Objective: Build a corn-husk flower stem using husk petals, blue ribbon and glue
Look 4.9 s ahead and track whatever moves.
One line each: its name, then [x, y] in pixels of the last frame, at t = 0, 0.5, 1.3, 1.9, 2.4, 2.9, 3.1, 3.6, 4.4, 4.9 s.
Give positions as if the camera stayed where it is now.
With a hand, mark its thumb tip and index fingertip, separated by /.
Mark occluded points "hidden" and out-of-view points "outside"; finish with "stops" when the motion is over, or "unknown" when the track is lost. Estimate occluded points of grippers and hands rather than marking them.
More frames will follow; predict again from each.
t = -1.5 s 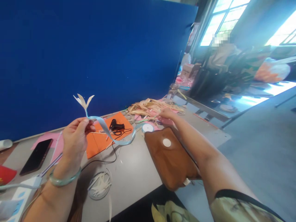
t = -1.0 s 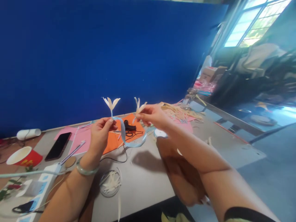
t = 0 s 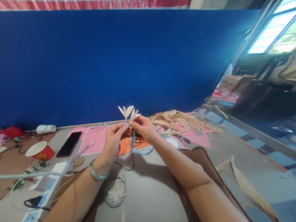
corn-husk flower on wire stem: [126, 114] [128, 115] [130, 117] [128, 115] [129, 116] [129, 116] [129, 116] [131, 116] stops
left hand: [128, 125]/[128, 128] [132, 127]/[130, 128] [132, 128]/[132, 128] [131, 128]/[131, 126] [131, 128]/[130, 127] [130, 127]/[129, 127] [131, 127]/[129, 127] [131, 127]/[129, 127] [128, 131]/[129, 129] [128, 132]/[130, 130]
right hand: [128, 122]/[131, 123] [129, 122]/[132, 124] [129, 126]/[131, 126] [130, 127]/[130, 127] [130, 128]/[132, 126] [131, 128]/[134, 127] [130, 129]/[133, 127] [131, 128]/[132, 127] [129, 126]/[134, 130] [129, 128]/[132, 132]

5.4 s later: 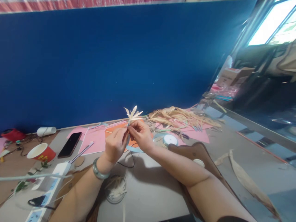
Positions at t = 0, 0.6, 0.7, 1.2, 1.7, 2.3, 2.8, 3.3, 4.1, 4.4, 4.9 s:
corn-husk flower on wire stem: [132, 117] [127, 115] [126, 115] [128, 115] [130, 115] [128, 115] [130, 115] [133, 116] [128, 118] [128, 120] [125, 124]
light blue ribbon: [130, 146] [129, 142] [130, 143] [132, 147] [135, 149] [133, 147] [132, 145] [131, 146] [137, 150] [139, 152] [139, 154]
left hand: [127, 132]/[129, 130] [127, 128]/[126, 127] [128, 127]/[126, 126] [130, 128]/[128, 126] [131, 129]/[130, 126] [128, 128]/[127, 126] [127, 129]/[126, 127] [127, 131]/[128, 129] [127, 129]/[127, 133] [129, 134]/[126, 138] [128, 139]/[127, 140]
right hand: [126, 126]/[131, 129] [127, 125]/[129, 128] [127, 126]/[129, 128] [127, 125]/[131, 125] [129, 123]/[132, 124] [127, 126]/[130, 125] [127, 126]/[131, 128] [126, 126]/[131, 130] [128, 132]/[131, 133] [129, 135]/[131, 136] [129, 139]/[133, 139]

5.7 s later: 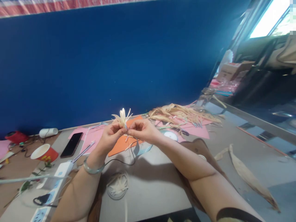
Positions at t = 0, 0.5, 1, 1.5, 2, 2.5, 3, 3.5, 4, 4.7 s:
corn-husk flower on wire stem: [123, 120] [125, 118] [126, 119] [130, 114] [132, 113] [132, 114] [135, 114] [135, 116] [135, 118] [132, 115]
left hand: [126, 128]/[124, 131] [127, 126]/[125, 131] [128, 127]/[124, 130] [129, 126]/[130, 130] [130, 128]/[126, 134] [129, 128]/[128, 133] [131, 130]/[130, 136] [132, 133]/[130, 137] [132, 132]/[129, 139] [127, 131]/[126, 134]
right hand: [126, 131]/[130, 133] [126, 130]/[129, 130] [124, 131]/[128, 132] [128, 126]/[131, 126] [128, 125]/[131, 126] [128, 126]/[132, 126] [130, 128]/[133, 128] [131, 130]/[133, 130] [131, 132]/[133, 132] [128, 132]/[130, 132]

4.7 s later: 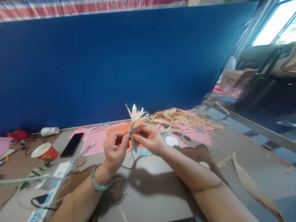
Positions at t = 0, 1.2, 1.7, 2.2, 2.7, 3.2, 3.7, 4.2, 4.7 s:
corn-husk flower on wire stem: [135, 118] [124, 114] [125, 114] [132, 116] [132, 117] [134, 118] [134, 117] [137, 116] [132, 123]
light blue ribbon: [137, 150] [129, 135] [139, 144] [140, 148] [142, 150] stops
left hand: [129, 135]/[127, 137] [122, 127]/[119, 132] [122, 128]/[120, 133] [126, 130]/[124, 135] [126, 131]/[126, 134] [127, 132]/[127, 136] [125, 132]/[126, 136] [129, 135]/[132, 131] [129, 132]/[136, 133]
right hand: [131, 135]/[132, 136] [126, 141]/[129, 128] [133, 131]/[131, 133] [134, 133]/[131, 130] [128, 132]/[131, 134] [129, 133]/[130, 134] [127, 131]/[127, 132] [131, 127]/[134, 131] [130, 138]/[134, 140]

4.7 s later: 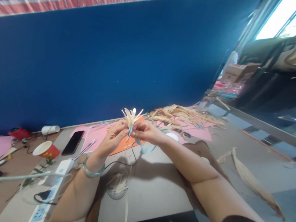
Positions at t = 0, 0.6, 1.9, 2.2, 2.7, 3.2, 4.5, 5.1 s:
corn-husk flower on wire stem: [131, 119] [128, 124] [122, 118] stops
left hand: [129, 129]/[136, 130] [130, 137]/[133, 139] [128, 125]/[125, 130] [128, 132]/[131, 127] [127, 129]/[127, 131] [127, 126]/[124, 130] [128, 127]/[123, 131] [127, 127]/[125, 132]
right hand: [130, 134]/[133, 137] [131, 139]/[134, 138] [130, 130]/[129, 133] [128, 132]/[131, 135] [127, 132]/[132, 135] [128, 130]/[130, 133] [126, 133]/[129, 133] [133, 134]/[136, 136]

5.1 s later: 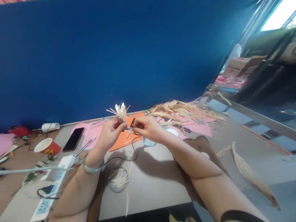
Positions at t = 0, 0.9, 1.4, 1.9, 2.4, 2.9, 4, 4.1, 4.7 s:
corn-husk flower on wire stem: [122, 113] [125, 116] [125, 116] [118, 114] [118, 114] [122, 111] [121, 110] [121, 109] [116, 111]
left hand: [127, 123]/[125, 128] [128, 126]/[126, 131] [129, 127]/[126, 131] [127, 124]/[124, 129] [128, 123]/[125, 125] [128, 126]/[129, 127] [128, 124]/[131, 125] [128, 124]/[129, 125] [128, 122]/[122, 125]
right hand: [133, 130]/[136, 132] [136, 130]/[136, 130] [129, 130]/[135, 134] [127, 130]/[130, 132] stops

